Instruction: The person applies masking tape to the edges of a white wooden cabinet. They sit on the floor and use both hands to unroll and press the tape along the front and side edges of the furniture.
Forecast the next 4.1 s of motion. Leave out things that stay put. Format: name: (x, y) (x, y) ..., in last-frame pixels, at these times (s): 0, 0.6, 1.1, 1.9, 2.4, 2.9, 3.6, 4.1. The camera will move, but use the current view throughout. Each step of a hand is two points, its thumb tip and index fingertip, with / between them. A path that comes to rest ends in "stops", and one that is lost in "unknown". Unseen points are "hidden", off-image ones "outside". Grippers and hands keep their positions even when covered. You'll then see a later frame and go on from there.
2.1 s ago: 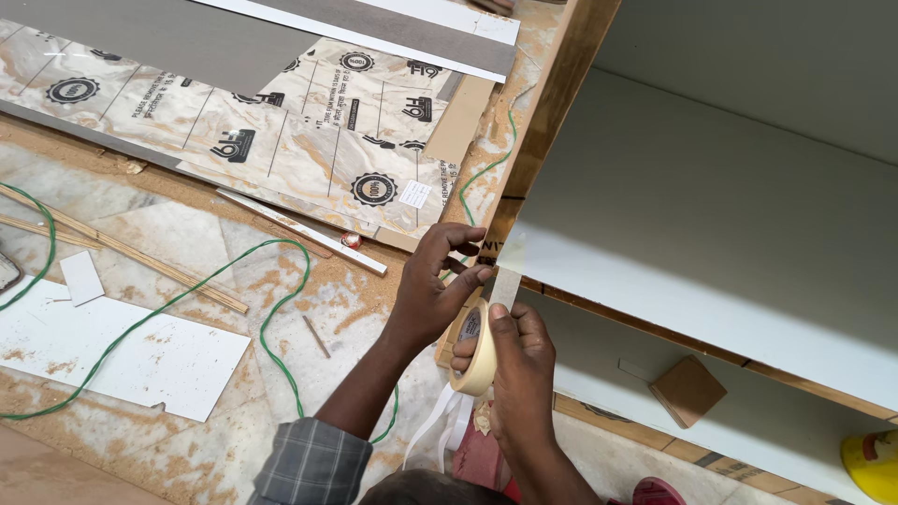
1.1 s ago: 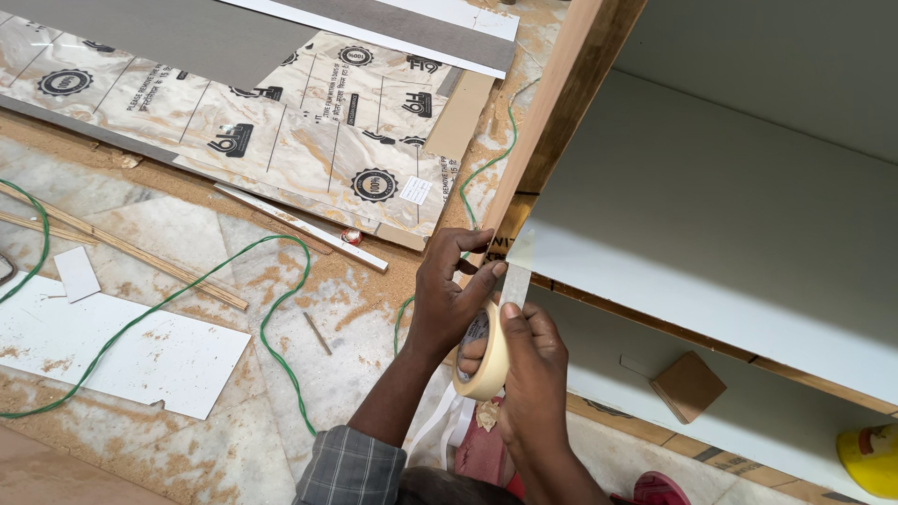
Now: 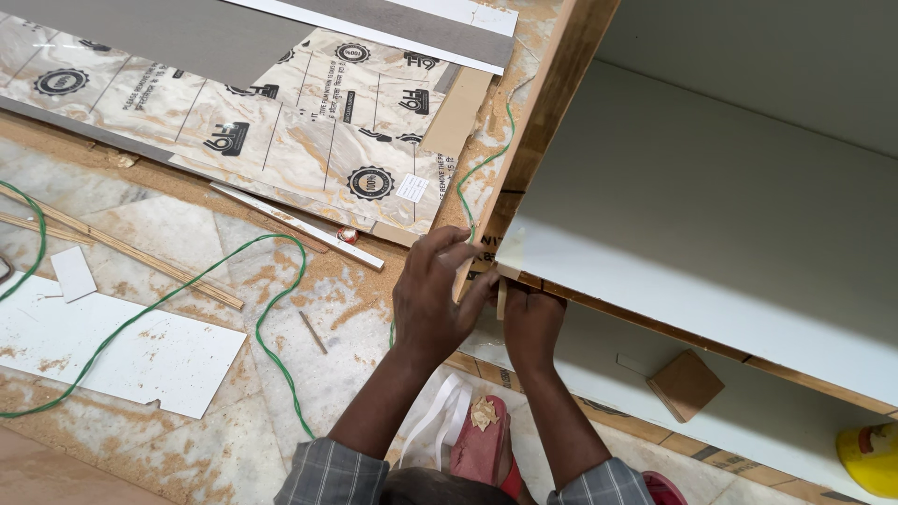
roll of cream masking tape: (501, 299) (505, 292) (497, 296) (560, 390) (623, 466) (628, 486) (632, 496) (627, 496)
left hand: (494, 270)/(477, 241) (511, 268)/(514, 245) (501, 254)/(505, 241) (478, 243)/(491, 229) (456, 237)/(470, 222) (683, 373)/(690, 344) (757, 375)/(776, 364) (731, 364)/(757, 347)
right hand: (516, 276)/(508, 272) (516, 281)/(524, 267) (521, 272)/(521, 258) (586, 365)/(577, 360) (627, 446)/(621, 424) (635, 461)/(628, 440) (644, 473)/(630, 450) (638, 473)/(625, 451)

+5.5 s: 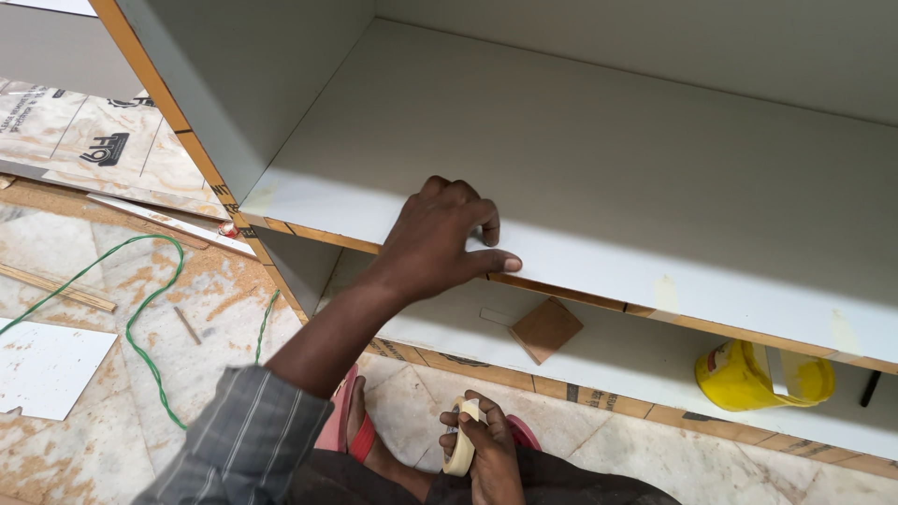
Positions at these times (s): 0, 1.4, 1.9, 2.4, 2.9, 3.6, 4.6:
roll of cream masking tape: (462, 436) (461, 439) (463, 439) (467, 436) (490, 400) (529, 401) (582, 361)
left hand: (515, 270)/(482, 244) (503, 225)/(506, 211) (522, 245)/(510, 202) (569, 235)/(549, 180) (623, 458)/(592, 451) (498, 394)/(487, 340) (625, 269)/(608, 265)
right hand: (461, 411)/(467, 396) (460, 414)/(464, 400) (462, 413)/(465, 401) (464, 413)/(466, 397) (490, 406)/(499, 379) (518, 412)/(539, 363) (606, 347)/(603, 319)

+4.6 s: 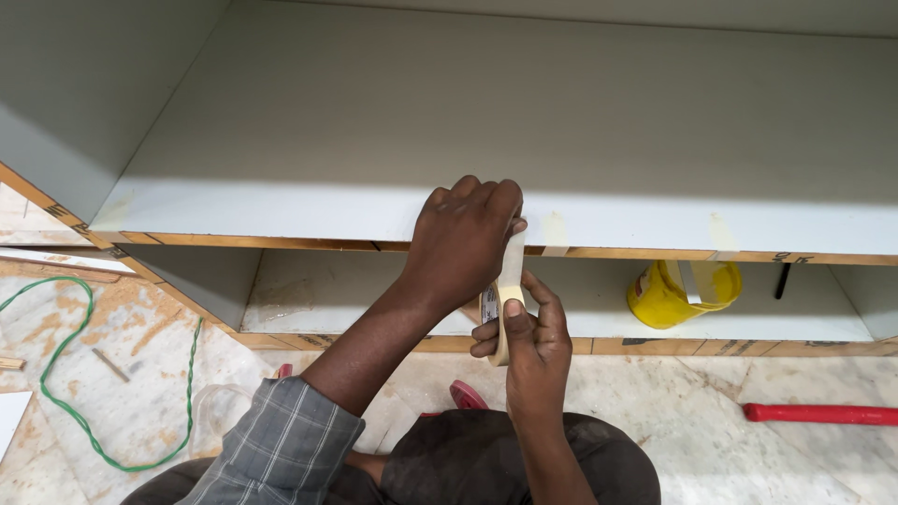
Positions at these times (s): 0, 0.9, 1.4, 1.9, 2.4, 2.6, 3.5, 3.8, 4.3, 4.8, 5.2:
roll of cream masking tape: (498, 320) (497, 318) (496, 318) (476, 311) hidden hidden (494, 303) (483, 359) (469, 339) (460, 336) (461, 330)
left hand: (521, 221)/(504, 219) (515, 212)/(501, 211) (516, 220)/(502, 204) (516, 211)/(497, 178) (491, 238)/(498, 214) (492, 234)/(494, 217) (511, 235)/(504, 228) (509, 299)/(511, 257) (468, 317)/(459, 309) (468, 222)/(457, 228) (475, 212)/(462, 219)
right hand: (515, 301)/(515, 275) (513, 298)/(517, 271) (511, 297)/(515, 271) (499, 284)/(490, 277) (501, 249)/(498, 240) (506, 247)/(501, 238) (524, 259)/(510, 249) (477, 317)/(486, 286) (453, 351)/(471, 274) (469, 316)/(466, 287) (469, 308)/(471, 273)

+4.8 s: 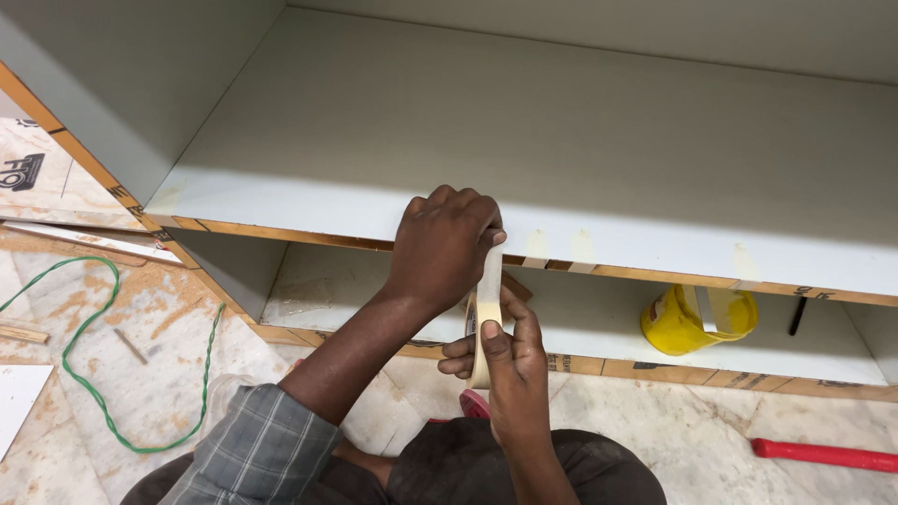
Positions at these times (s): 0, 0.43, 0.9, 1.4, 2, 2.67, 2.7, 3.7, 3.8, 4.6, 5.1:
roll of cream masking tape: (483, 339) (484, 333) (480, 328) (466, 325) hidden hidden hidden (432, 349) (427, 347) (449, 347) (452, 344)
left hand: (499, 232)/(487, 236) (505, 223)/(493, 228) (506, 226)/(498, 184) (505, 263)/(499, 223) (482, 244)/(491, 218) (497, 239)/(488, 233) (498, 238)/(488, 234) (401, 320)/(392, 318) (414, 337)/(395, 313) (462, 227)/(449, 232) (469, 226)/(454, 232)
right hand: (494, 320)/(490, 294) (495, 313)/(496, 281) (492, 306)/(492, 278) (491, 290)/(474, 295) (489, 267)/(491, 249) (503, 223)/(485, 225) (502, 222)/(485, 224) (420, 357)/(423, 310) (416, 358)/(422, 308) (450, 337)/(461, 297) (457, 334)/(467, 295)

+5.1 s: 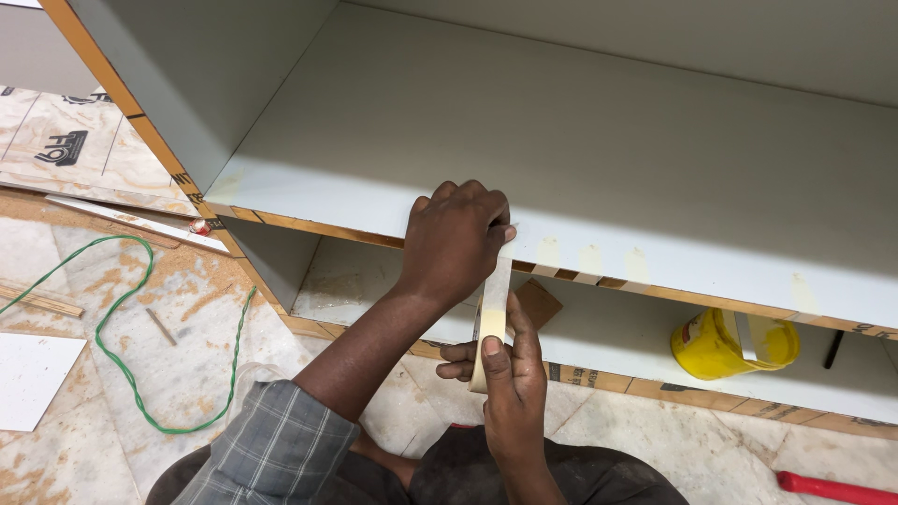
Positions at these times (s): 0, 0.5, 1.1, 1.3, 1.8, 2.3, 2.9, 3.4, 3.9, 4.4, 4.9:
roll of cream masking tape: (485, 346) (484, 340) (469, 341) (470, 332) (493, 289) (474, 295) (494, 284) (477, 280) (433, 365) (441, 344) (449, 340)
left hand: (511, 228)/(495, 233) (517, 221)/(479, 183) (510, 285)/(504, 223) (506, 281)/(503, 222) (489, 235)/(490, 220) (494, 236)/(488, 228) (463, 260)/(484, 220) (476, 294)/(476, 232) (442, 330)/(432, 323) (474, 222)/(457, 225) (479, 218)/(463, 223)
right hand: (494, 337)/(502, 297) (490, 328)/(499, 295) (490, 305)/(476, 310) (488, 295)/(474, 298) (507, 268)/(501, 254) (514, 236)/(488, 227) (545, 254)/(526, 236) (492, 270)/(492, 244) (442, 354)/(445, 311) (449, 326)/(462, 294) (459, 320)/(466, 289)

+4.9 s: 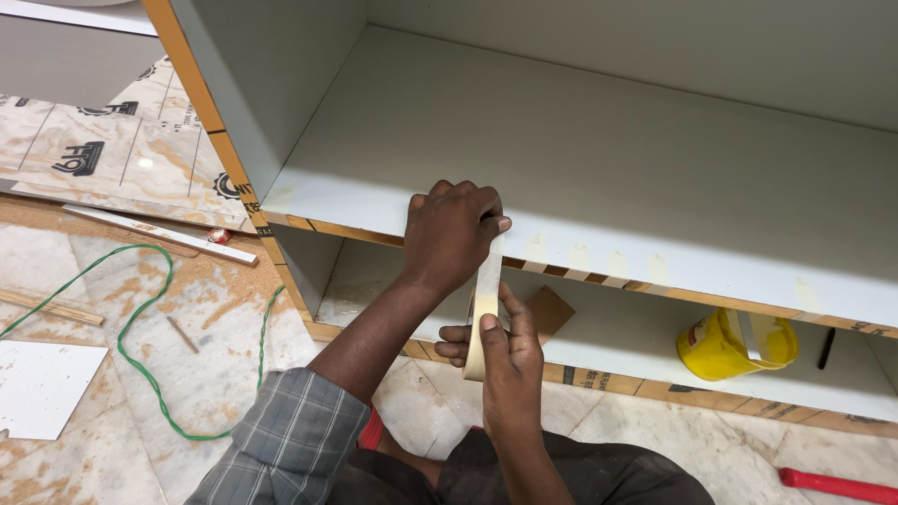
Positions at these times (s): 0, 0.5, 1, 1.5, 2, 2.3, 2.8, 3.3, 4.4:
roll of cream masking tape: (478, 335) (476, 332) (468, 321) (479, 292) (490, 284) (481, 302) (464, 338) (433, 368) (445, 335)
left hand: (507, 221)/(492, 226) (504, 225)/(488, 161) (509, 239)/(495, 211) (483, 264)/(490, 219) (478, 235)/(480, 218) (481, 232)/(476, 223) (470, 259)/(481, 230) (435, 339)/(429, 332) (468, 224)/(455, 223)
right hand: (491, 315)/(492, 288) (485, 312)/(490, 284) (493, 290)/(480, 296) (491, 272)/(487, 264) (501, 271)/(501, 261) (503, 234)/(490, 234) (456, 334)/(471, 304) (421, 382)/(449, 323) (452, 319)/(468, 290)

